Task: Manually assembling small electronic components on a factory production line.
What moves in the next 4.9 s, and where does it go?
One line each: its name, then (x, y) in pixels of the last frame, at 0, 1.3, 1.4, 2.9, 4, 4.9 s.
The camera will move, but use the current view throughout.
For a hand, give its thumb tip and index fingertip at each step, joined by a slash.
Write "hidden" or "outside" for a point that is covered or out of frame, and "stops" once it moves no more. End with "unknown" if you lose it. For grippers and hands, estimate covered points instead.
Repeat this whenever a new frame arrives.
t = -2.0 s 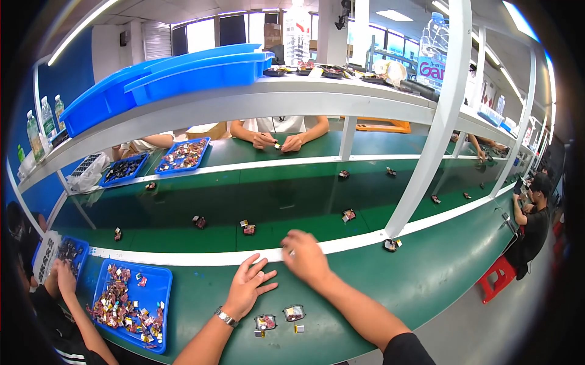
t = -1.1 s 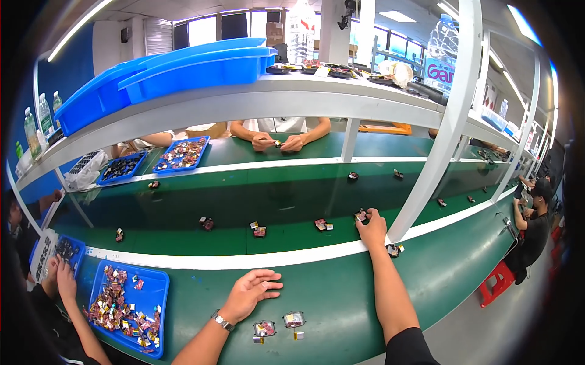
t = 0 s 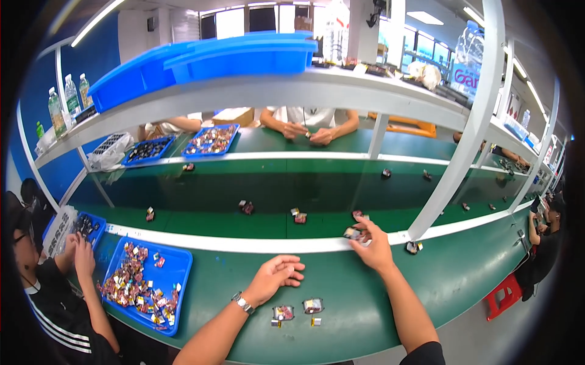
black casing with circuit board and battery: (357, 235) (300, 270) (300, 270) (299, 271) (298, 270) (295, 269)
right hand: (351, 242)/(358, 218) (307, 279)/(305, 273) (306, 279)/(305, 273) (300, 278)/(298, 273) (299, 277)/(296, 271) (301, 274)/(299, 268)

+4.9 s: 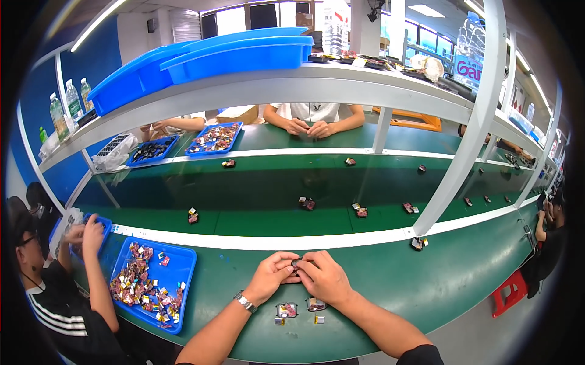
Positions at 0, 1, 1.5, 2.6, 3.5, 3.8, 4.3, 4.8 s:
black casing with circuit board and battery: (296, 266) (301, 267) (300, 263) (336, 215) stops
black casing with circuit board and battery: (360, 211) (360, 211) (360, 211) (389, 210) (329, 262) stops
black casing with circuit board and battery: (307, 203) (307, 203) (307, 203) (307, 203) (353, 202) (366, 208) (310, 283) (299, 257)
left hand: (291, 266)/(296, 257) (290, 267)/(296, 258) (288, 266)/(294, 257) (292, 265)/(298, 257) (288, 268)/(295, 263) (286, 265)/(289, 259) (292, 263)/(308, 266) (292, 268)/(300, 258)
right hand: (302, 272)/(300, 265) (305, 271)/(300, 263) (298, 273)/(297, 262) (383, 213)/(397, 203) (345, 210)/(359, 192) (349, 219)/(362, 202) (311, 285)/(303, 256) (307, 281)/(303, 270)

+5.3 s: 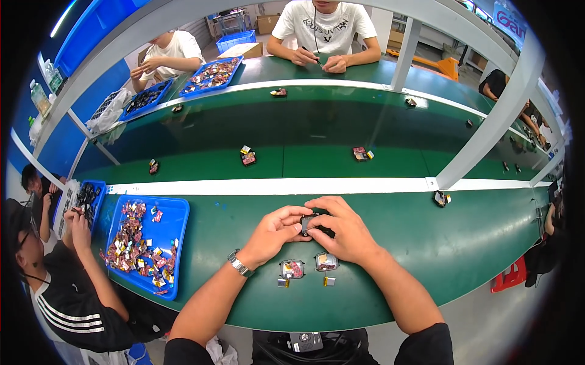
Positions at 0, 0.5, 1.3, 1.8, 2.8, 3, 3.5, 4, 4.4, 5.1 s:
black casing with circuit board and battery: (309, 224) (332, 222) (350, 224) (320, 238) (331, 231) (322, 234) (307, 235) (308, 238) (310, 238) (330, 239)
right hand: (314, 232)/(314, 226) (310, 237)/(309, 231) (305, 233)/(303, 224) (306, 234)/(303, 224) (305, 233)/(300, 220) (311, 227)/(308, 219) (312, 227)/(310, 218) (314, 228)/(311, 218) (312, 229)/(307, 220) (313, 213)/(311, 204)

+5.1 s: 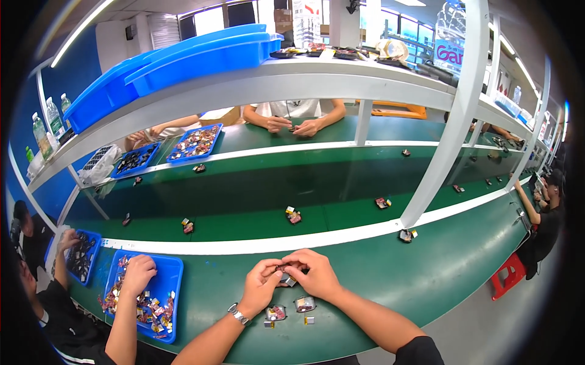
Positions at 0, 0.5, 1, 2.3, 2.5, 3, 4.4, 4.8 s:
black casing with circuit board and battery: (285, 273) (332, 210) (383, 209) stops
black casing with circuit board and battery: (293, 216) (293, 216) (296, 221) (279, 276) stops
right hand: (290, 266)/(288, 258) (336, 206)/(340, 200) (298, 231)/(309, 216) (292, 283)/(291, 277) (291, 284)/(288, 279) (291, 285)/(288, 281) (283, 283)/(277, 274) (285, 281)/(280, 274)

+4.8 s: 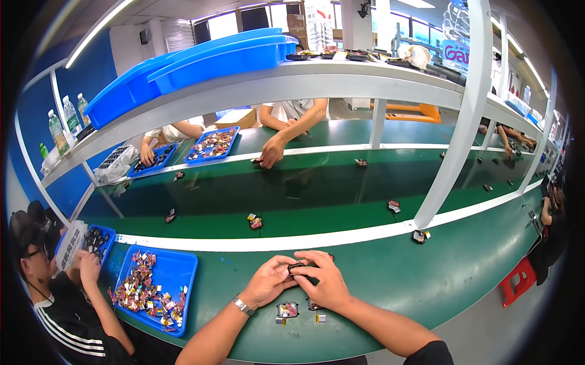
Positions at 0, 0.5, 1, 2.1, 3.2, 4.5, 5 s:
black casing with circuit board and battery: (297, 269) (296, 268) (292, 268) (293, 268) (302, 254) (343, 220) (343, 220)
black casing with circuit board and battery: (255, 222) (255, 222) (255, 222) (255, 222) (255, 222) (288, 280) (286, 269)
left hand: (287, 271)/(292, 262) (288, 268)/(294, 259) (290, 268)/(295, 259) (292, 267)/(295, 260) (294, 270)/(294, 255) (291, 269)/(304, 264) (291, 268)/(296, 257)
right hand: (299, 278)/(294, 270) (300, 274)/(298, 266) (302, 273)/(300, 267) (301, 271)/(300, 262) (315, 246)/(316, 240) (315, 279)/(298, 255) (304, 271)/(301, 265)

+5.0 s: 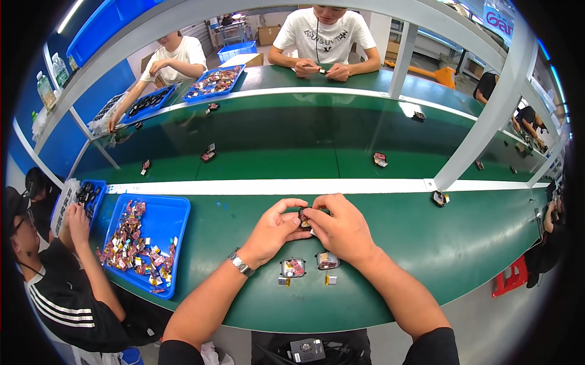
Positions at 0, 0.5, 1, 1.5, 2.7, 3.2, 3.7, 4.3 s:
black casing with circuit board and battery: (305, 219) (308, 219) (310, 221) (318, 219) (325, 217) (325, 215) (320, 215) (317, 212)
right hand: (315, 222)/(312, 214) (319, 230)/(314, 223) (316, 229)/(314, 224) (312, 230)/(311, 224) (309, 231)/(307, 222) (311, 230)/(309, 221) (310, 233)/(305, 222) (317, 227)/(313, 221)

